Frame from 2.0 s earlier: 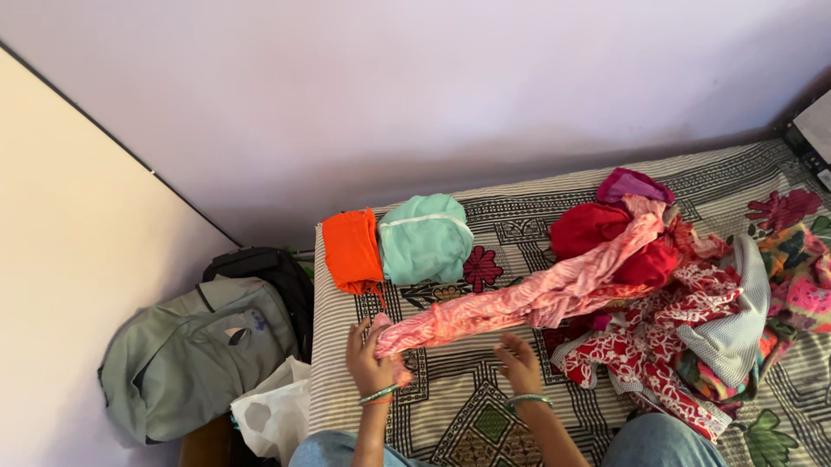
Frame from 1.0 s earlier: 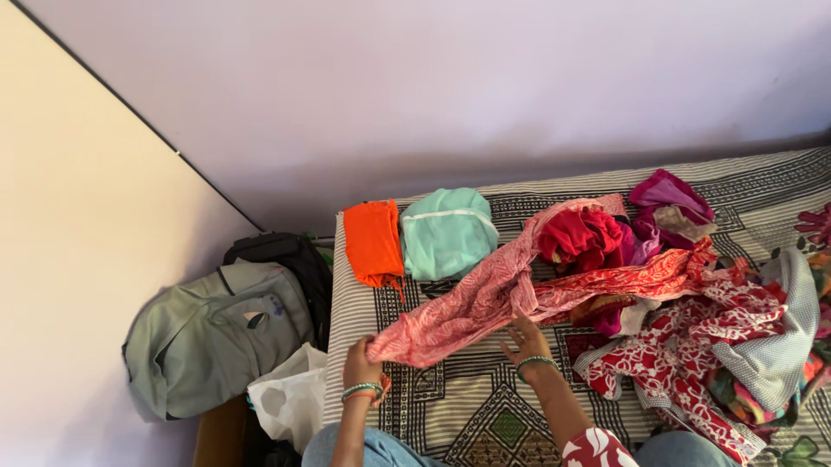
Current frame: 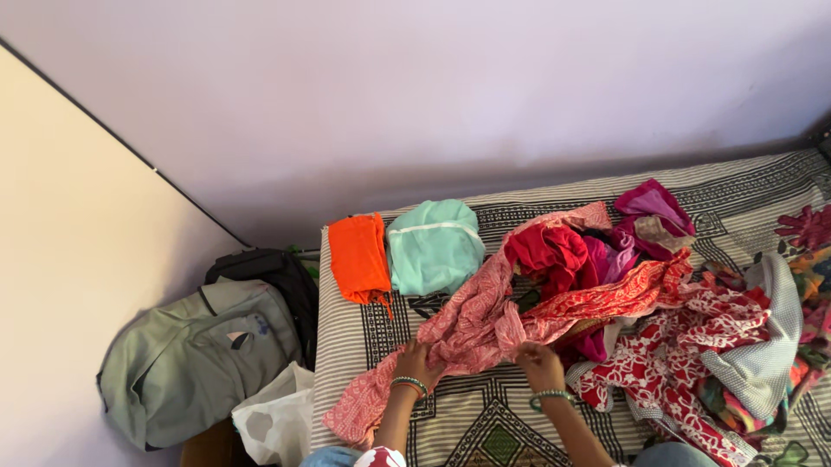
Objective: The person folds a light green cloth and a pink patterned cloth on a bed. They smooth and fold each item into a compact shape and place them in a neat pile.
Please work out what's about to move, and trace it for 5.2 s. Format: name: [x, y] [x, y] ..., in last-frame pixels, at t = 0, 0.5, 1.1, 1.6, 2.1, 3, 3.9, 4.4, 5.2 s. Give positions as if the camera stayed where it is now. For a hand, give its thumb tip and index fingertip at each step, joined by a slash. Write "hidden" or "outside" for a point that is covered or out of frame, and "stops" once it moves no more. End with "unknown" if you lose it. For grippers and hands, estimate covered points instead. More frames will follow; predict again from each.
pink patterned cloth: [474, 327] [462, 339] [460, 337] [465, 344] [471, 336] [483, 345] [479, 341] [480, 349] [441, 330]
red cloth with orange border: [549, 254] [538, 264] [530, 270] [535, 274] [586, 276] [638, 237] [615, 220] stops
magenta cloth: [639, 231] [639, 231] [639, 231] [639, 231] [639, 231] [639, 231] [639, 231] [639, 231] [574, 295]
left hand: [445, 365]/[431, 340] [392, 350]/[374, 348] [403, 382]/[394, 345] [419, 388]/[431, 361] [416, 391]/[431, 362] [420, 392]/[427, 373] [451, 347]/[456, 301] [470, 359]/[474, 353] [411, 358]/[405, 348]
right hand: [515, 354]/[514, 347] [547, 293]/[568, 271] [523, 312]/[565, 302] [536, 310]/[604, 287] [620, 290]/[615, 290] [622, 287]/[669, 260] [488, 349]/[477, 336] [458, 332]/[458, 320] [544, 302]/[611, 294]

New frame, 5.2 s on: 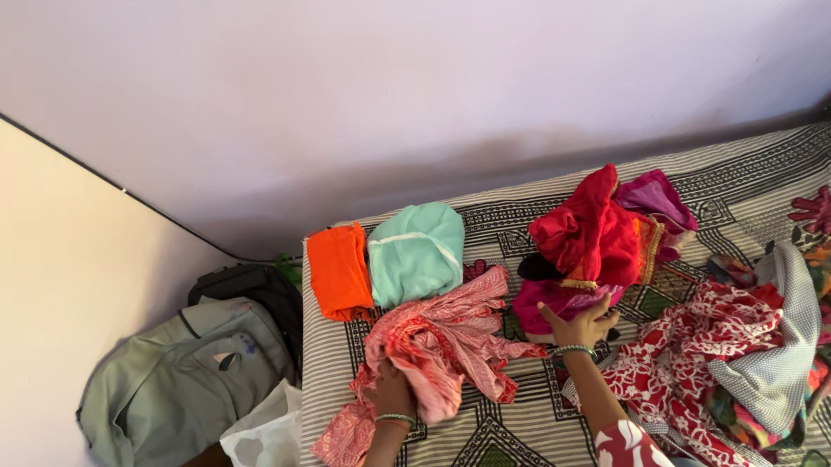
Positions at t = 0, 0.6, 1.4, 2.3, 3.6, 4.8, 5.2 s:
pink patterned cloth: [435, 344] [438, 339] [437, 343] [441, 341] [436, 346] [439, 344] [466, 351]
red cloth with orange border: [591, 236] [573, 221] [567, 232] [601, 230] [655, 221] stops
magenta cloth: [571, 305] [543, 283] [541, 290] [600, 284] [688, 300] stops
red and white floral cloth: [682, 357] [682, 357] [682, 357] [682, 357] [703, 374] [683, 402] [683, 402]
left hand: [405, 376]/[398, 364] [412, 368]/[406, 355] [416, 374]/[407, 353] [409, 376]/[403, 355] [407, 370]/[401, 349] [399, 375]/[409, 353] [390, 341]/[382, 323]
right hand: [542, 308]/[613, 297] [536, 291]/[550, 288] [543, 292]/[549, 293] [595, 289]/[598, 293] [631, 382]/[624, 363] [547, 366]/[542, 354] [603, 352]/[610, 328]

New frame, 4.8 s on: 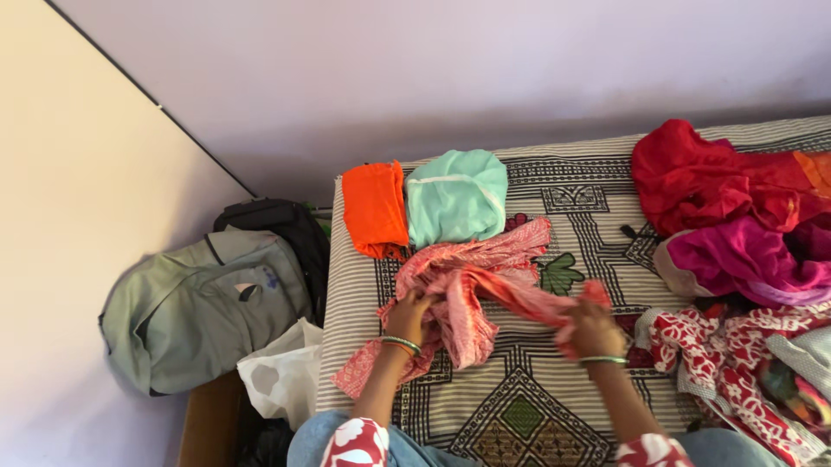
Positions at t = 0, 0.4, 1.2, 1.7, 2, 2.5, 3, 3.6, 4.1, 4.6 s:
pink patterned cloth: [465, 292] [495, 296] [488, 298] [501, 296] [497, 295] [504, 291] [523, 300] [531, 300] [534, 295] [523, 310]
left hand: [422, 318]/[434, 297] [418, 280]/[412, 261] [463, 342]/[408, 296] [435, 343]/[384, 313] [418, 334]/[393, 307] [431, 325]/[401, 297] [467, 359]/[465, 341] [485, 389]/[474, 370] [462, 369]/[441, 325] [459, 377]/[456, 334]
right hand: [574, 324]/[569, 312] [639, 309]/[650, 285] [526, 326]/[529, 318] [581, 321]/[577, 328] [553, 327]/[564, 313] [511, 358]/[516, 321] [619, 315]/[622, 291] [473, 323]/[464, 298] [591, 282]/[615, 266] [565, 307]/[557, 260]

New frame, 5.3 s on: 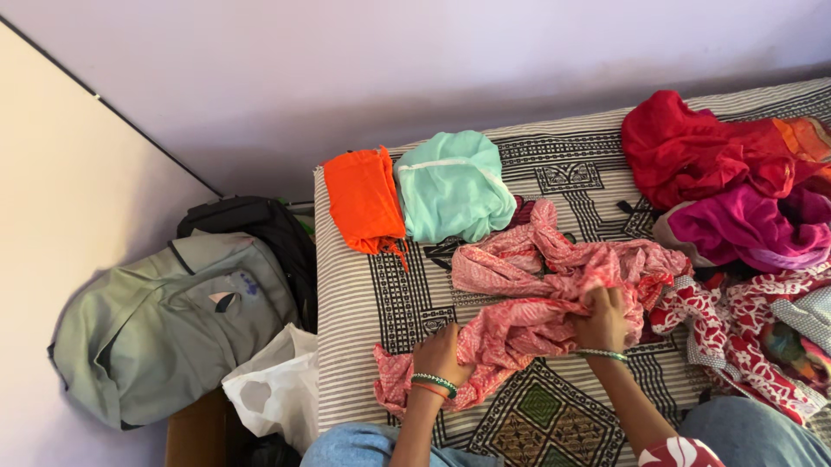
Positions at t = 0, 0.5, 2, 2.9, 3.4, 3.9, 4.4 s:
pink patterned cloth: [539, 301] [548, 294] [493, 271] [482, 280] stops
left hand: [471, 362]/[455, 334] [496, 352]/[474, 323] [468, 349]/[455, 339] [421, 347]/[394, 346] [398, 340]/[373, 343] [403, 340]/[347, 343] [485, 384]/[465, 341]
right hand: [584, 310]/[588, 299] [621, 279]/[629, 274] [409, 285]/[400, 253] [544, 371]/[549, 339] [551, 361]/[560, 350] [535, 343]/[537, 328] [525, 368]/[523, 352]

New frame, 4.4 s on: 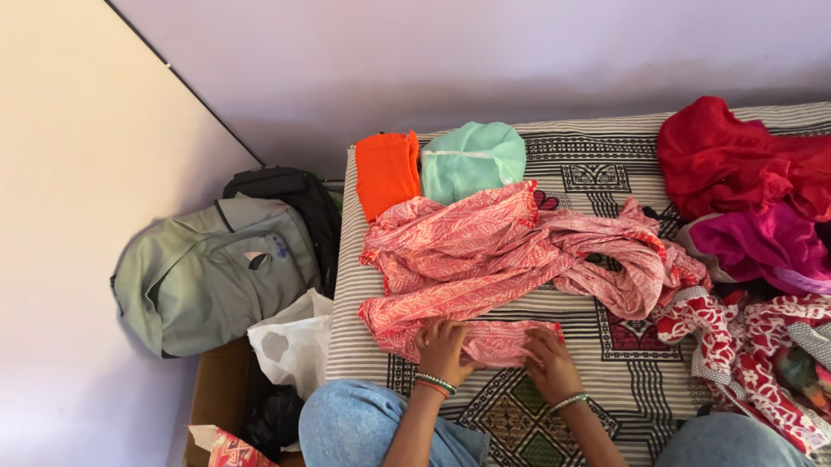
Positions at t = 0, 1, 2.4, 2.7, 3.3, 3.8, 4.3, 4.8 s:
pink patterned cloth: [493, 266] [504, 263] [505, 270] [510, 294] [502, 300] [511, 293] [503, 292] [498, 287]
left hand: [484, 370]/[470, 327] [448, 330]/[444, 328] [438, 337]/[439, 326] [431, 347]/[427, 344] [398, 288]/[389, 277] [386, 269]/[378, 261] [363, 269]/[359, 263] [351, 258]/[347, 249]
right hand: [525, 360]/[524, 344] [571, 295]/[578, 297] [562, 331]/[550, 320] [549, 350]/[545, 340] [553, 295]/[560, 280] [572, 229]/[574, 227] [538, 235]/[537, 210] [556, 230]/[562, 222]

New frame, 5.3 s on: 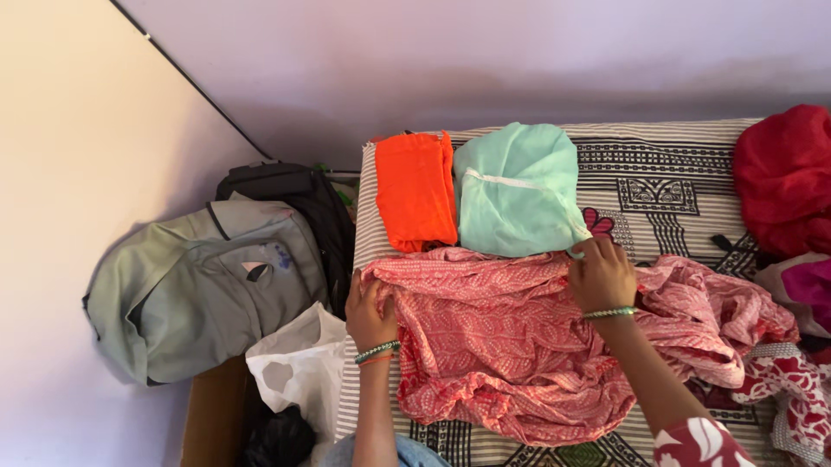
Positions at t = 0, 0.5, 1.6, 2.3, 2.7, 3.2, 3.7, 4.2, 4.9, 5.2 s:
pink patterned cloth: [535, 335] [535, 329] [537, 334] [543, 334] [545, 335] [544, 336] [554, 327] [555, 327] [555, 308] [554, 304]
left hand: [390, 297]/[377, 279] [380, 291]/[368, 281] [419, 316]/[418, 277] [432, 318]/[428, 282] [456, 383]/[439, 367] [425, 400]/[431, 361] [419, 387]/[420, 361] [399, 346]/[398, 332] [382, 296]/[372, 288] [393, 269]/[375, 259]
right hand: [573, 261]/[578, 250] [597, 257]/[605, 255] [514, 286]/[525, 254] [543, 334]/[552, 295] [541, 428]/[545, 379] [556, 454]/[551, 385] [593, 415]/[569, 391] [600, 388]/[584, 357] [558, 283]/[553, 256] [557, 269]/[561, 254]

